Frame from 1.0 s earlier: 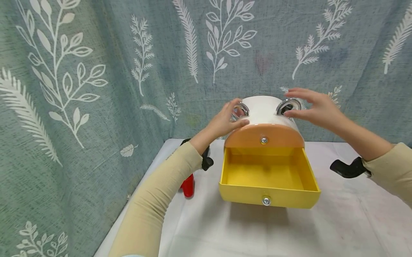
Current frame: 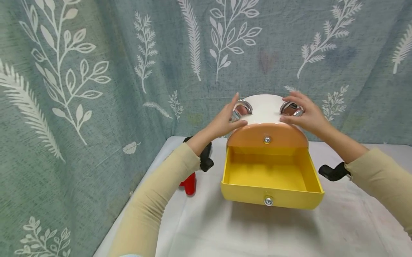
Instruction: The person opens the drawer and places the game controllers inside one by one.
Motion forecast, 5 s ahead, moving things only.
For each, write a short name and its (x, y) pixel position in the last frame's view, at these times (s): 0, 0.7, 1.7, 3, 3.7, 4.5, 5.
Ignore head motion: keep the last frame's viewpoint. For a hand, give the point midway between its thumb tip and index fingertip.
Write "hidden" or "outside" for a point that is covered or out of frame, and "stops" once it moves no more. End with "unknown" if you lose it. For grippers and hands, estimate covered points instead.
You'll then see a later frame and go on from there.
red game controller: (188, 182) (188, 182) (177, 178) (177, 164) (183, 150) (210, 141) (239, 147)
left hand: (234, 108) (191, 137) (172, 176) (170, 162) (175, 149) (199, 140) (228, 147)

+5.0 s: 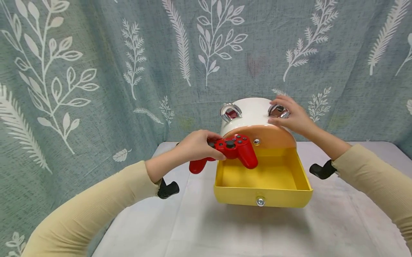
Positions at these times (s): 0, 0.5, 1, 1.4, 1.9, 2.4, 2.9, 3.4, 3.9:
red game controller: (224, 148) (249, 157) (260, 162) (266, 169) (264, 174) stops
left hand: (217, 149) (239, 158) (249, 162) (255, 168) (253, 170) (253, 173) (252, 171) (262, 170) (263, 192)

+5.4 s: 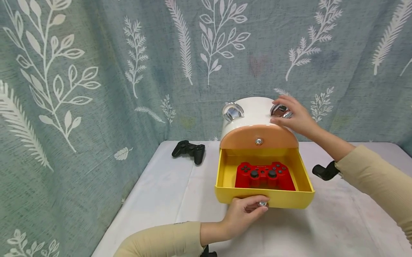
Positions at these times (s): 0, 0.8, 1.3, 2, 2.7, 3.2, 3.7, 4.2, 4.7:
yellow drawer: (264, 191) (262, 182) (263, 169) (259, 157) (259, 155) (259, 155) (259, 155) (258, 155) (262, 157)
left hand: (261, 204) (259, 195) (261, 181) (256, 167) (256, 161) (256, 160) (256, 160) (254, 160) (248, 150)

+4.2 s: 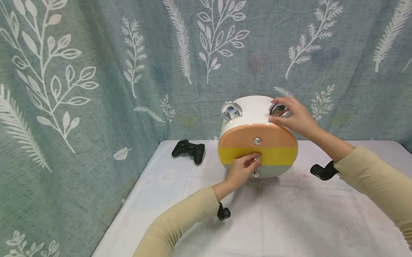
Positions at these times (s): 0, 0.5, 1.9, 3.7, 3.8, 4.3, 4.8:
orange drawer: (257, 136) (257, 136) (259, 139) (260, 157) (260, 157) (261, 159) (262, 161)
left hand: (254, 159) (247, 150) (254, 144) (256, 174) (255, 174) (256, 176) (257, 181)

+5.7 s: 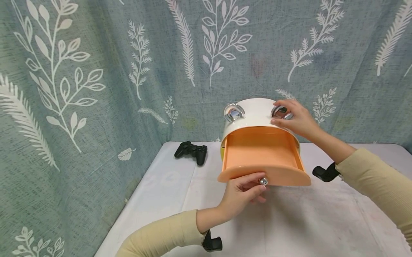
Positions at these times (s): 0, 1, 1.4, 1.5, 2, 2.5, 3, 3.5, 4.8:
black game controller: (192, 150) (192, 150) (192, 150) (192, 150) (192, 150) (191, 150) (192, 151) (197, 157) (199, 163)
left hand: (257, 182) (210, 150) (194, 135) (192, 135) (187, 140) (189, 149) (191, 153) (194, 157) (195, 162)

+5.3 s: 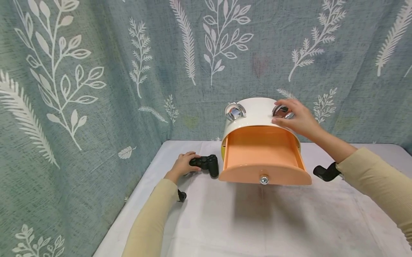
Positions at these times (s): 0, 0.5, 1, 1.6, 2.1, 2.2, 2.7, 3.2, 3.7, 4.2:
black game controller: (202, 163) (202, 164) (200, 164) (196, 157) (194, 150) (193, 148) (191, 141) (198, 135) (213, 135) (227, 139)
left hand: (193, 162) (193, 162) (191, 163) (185, 156) (183, 150) (182, 148) (179, 141) (185, 135) (201, 135) (214, 139)

